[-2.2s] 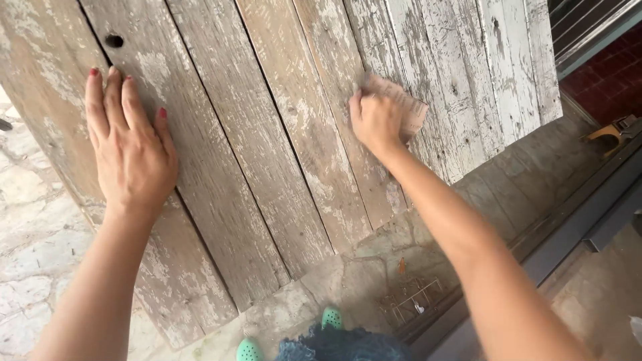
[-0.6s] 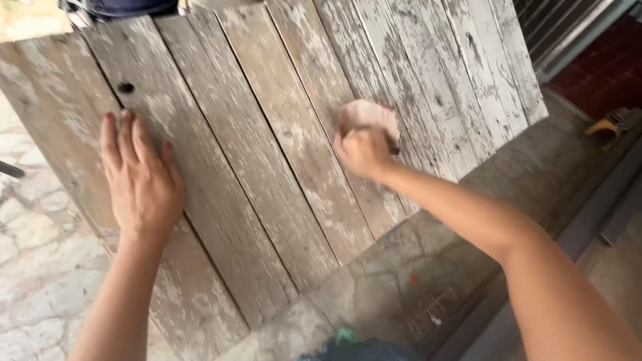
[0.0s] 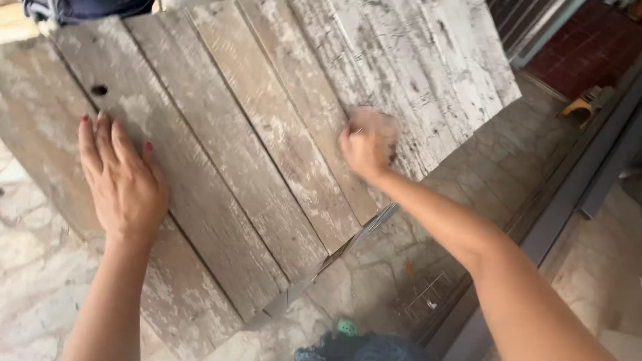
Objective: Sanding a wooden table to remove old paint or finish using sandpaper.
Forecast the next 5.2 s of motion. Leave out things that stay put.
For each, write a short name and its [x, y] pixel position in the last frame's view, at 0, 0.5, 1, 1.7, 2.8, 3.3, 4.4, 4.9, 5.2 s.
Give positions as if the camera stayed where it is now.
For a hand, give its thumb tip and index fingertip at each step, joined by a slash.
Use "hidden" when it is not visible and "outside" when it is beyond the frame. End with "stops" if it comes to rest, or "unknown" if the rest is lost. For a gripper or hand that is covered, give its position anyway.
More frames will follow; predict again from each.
red sandpaper sheet with tan backing: [373, 130] [380, 145] [368, 129] [395, 193] [386, 196] [372, 203] [353, 218] [364, 227] [329, 206]
left hand: [142, 146]/[112, 118] [146, 144]/[114, 117] [150, 146]/[121, 121] [153, 146]/[126, 121] [152, 145]/[128, 123] [146, 144]/[126, 125] [149, 165]/[120, 141] outside/[97, 338] outside
right hand: [337, 135]/[344, 160] [346, 149]/[350, 172] [327, 131]/[333, 154] [365, 190]/[368, 214] [360, 199]/[365, 214] [358, 219]/[369, 225] [321, 233]/[327, 239] [328, 229]/[333, 252] [292, 207]/[301, 222]

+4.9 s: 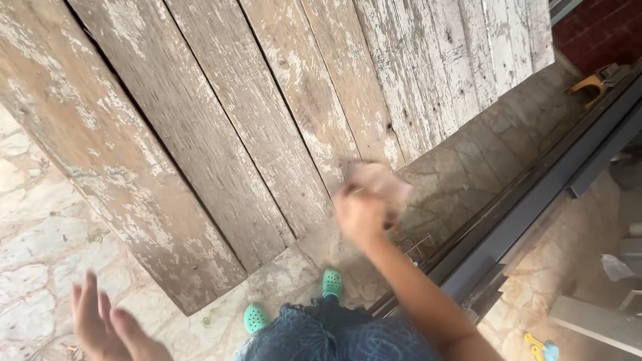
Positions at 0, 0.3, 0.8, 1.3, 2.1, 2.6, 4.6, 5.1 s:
red sandpaper sheet with tan backing: [378, 189] [345, 163] [350, 160] [352, 167] [440, 243] [473, 219] [409, 7] outside
left hand: [116, 313]/[90, 285] [106, 343]/[80, 324] [150, 310]/[115, 296] [178, 264]/[124, 259] [252, 229]/[207, 210] [452, 237]/[435, 219] unknown
right hand: [340, 188]/[342, 211] [305, 160]/[312, 177] [309, 172]/[323, 189] [317, 189]/[332, 204] [449, 225]/[443, 241] [495, 180]/[467, 196] [395, 22]/outside [394, 0]/outside

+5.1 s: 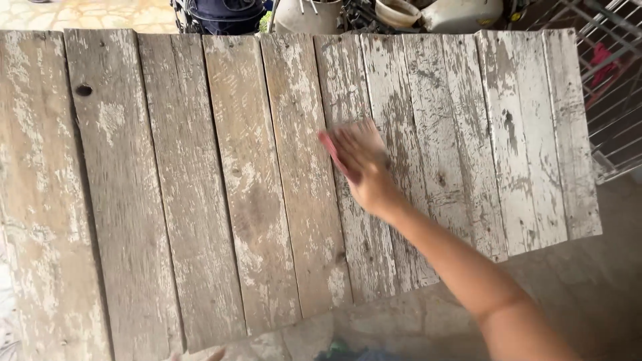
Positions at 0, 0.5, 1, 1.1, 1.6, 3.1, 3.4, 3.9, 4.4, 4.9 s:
red sandpaper sheet with tan backing: [353, 146] [355, 147] [354, 124] [351, 83] [347, 58] [342, 49] [350, 87] [341, 44] [346, 101] [341, 89]
right hand: [346, 145]/[335, 139] [344, 146]/[334, 128] [347, 129]/[342, 108] [336, 95]/[340, 75] [334, 73]/[336, 61] [331, 67]/[332, 52] [346, 98]/[343, 76] [332, 52]/[333, 52] [343, 112]/[337, 83] [335, 96]/[339, 98]

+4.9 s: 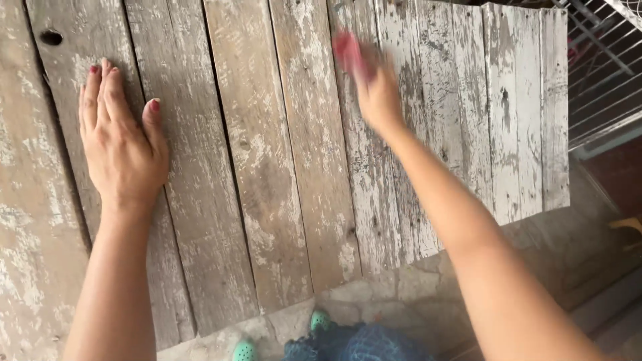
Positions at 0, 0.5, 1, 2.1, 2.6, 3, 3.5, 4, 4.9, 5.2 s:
red sandpaper sheet with tan backing: [358, 56] [368, 133] [384, 189] [351, 136] [344, 137] [339, 23] [342, 38] [345, 23] outside [348, 49]
left hand: [151, 102]/[112, 69] [157, 105]/[111, 71] [152, 109]/[99, 74] [388, 164]/[370, 130] [362, 163]/[368, 134] [349, 56]/[366, 24] [364, 67]/[369, 46] [362, 52]/[372, 27] [365, 34]/[374, 12] [357, 80]/[374, 61]
right hand: [354, 63]/[353, 66] [366, 133]/[356, 120] [391, 211]/[390, 214] [446, 244]/[430, 241] [490, 228]/[475, 227] [484, 220]/[460, 226] [529, 104]/[522, 98] [489, 88]/[495, 77] stops

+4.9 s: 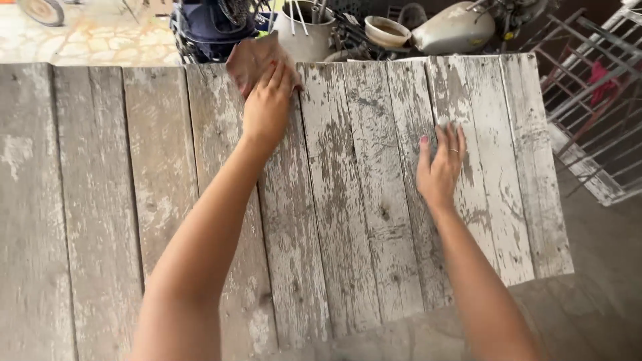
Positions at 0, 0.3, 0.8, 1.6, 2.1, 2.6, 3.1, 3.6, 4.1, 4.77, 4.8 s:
red sandpaper sheet with tan backing: [261, 64] [267, 106] [262, 138] [282, 217] [271, 176] [253, 120] [244, 68] [244, 60] [256, 97] [283, 246] [285, 251]
left hand: [287, 92]/[292, 72] [281, 134]/[297, 116] [286, 159]/[288, 137] [293, 232]/[297, 209] [289, 189]/[294, 158] [279, 137]/[279, 117] [269, 94]/[273, 76] [259, 98]/[275, 66] [277, 130]/[281, 115] [298, 268]/[307, 243] [298, 273]/[307, 248]
right hand: [422, 137]/[433, 127] [424, 136]/[433, 125] [425, 141]/[432, 127] [420, 141]/[427, 126] [420, 138]/[428, 126] [420, 136]/[428, 126] [420, 136]/[432, 124] [430, 137]/[447, 117] [426, 138]/[441, 123] stops

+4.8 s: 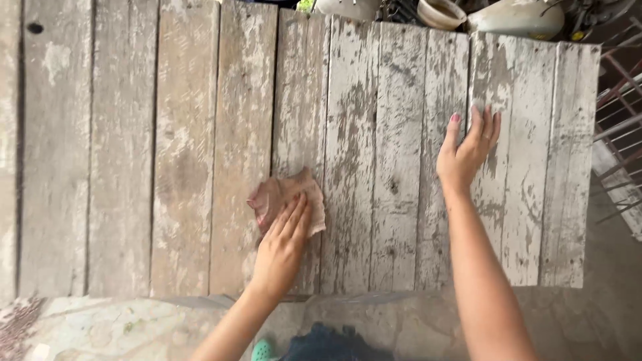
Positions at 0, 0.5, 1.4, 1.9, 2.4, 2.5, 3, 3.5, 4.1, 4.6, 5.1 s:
red sandpaper sheet with tan backing: [287, 204] [309, 225] [300, 127] [283, 135] [290, 92] [281, 150] [303, 73] [268, 163] [276, 185] [293, 176] [299, 131]
left hand: [296, 227]/[308, 205] [298, 215]/[312, 228] [82, 68]/[37, 56] [79, 71]/[37, 60] [73, 72]/[30, 59] [73, 72]/[30, 60] [72, 70]/[31, 61] [70, 72]/[30, 61] [72, 71]/[31, 59] [75, 69]/[34, 60] [76, 71]/[36, 61]
right hand: [453, 118]/[471, 107] [317, 218]/[304, 191] [293, 125]/[274, 99] [277, 139]/[271, 145] [284, 107]/[269, 106] [271, 159]/[255, 145] [297, 88]/[273, 78] [265, 166]/[249, 142] [268, 199]/[253, 175] [278, 179]/[269, 181] [284, 144]/[281, 135]

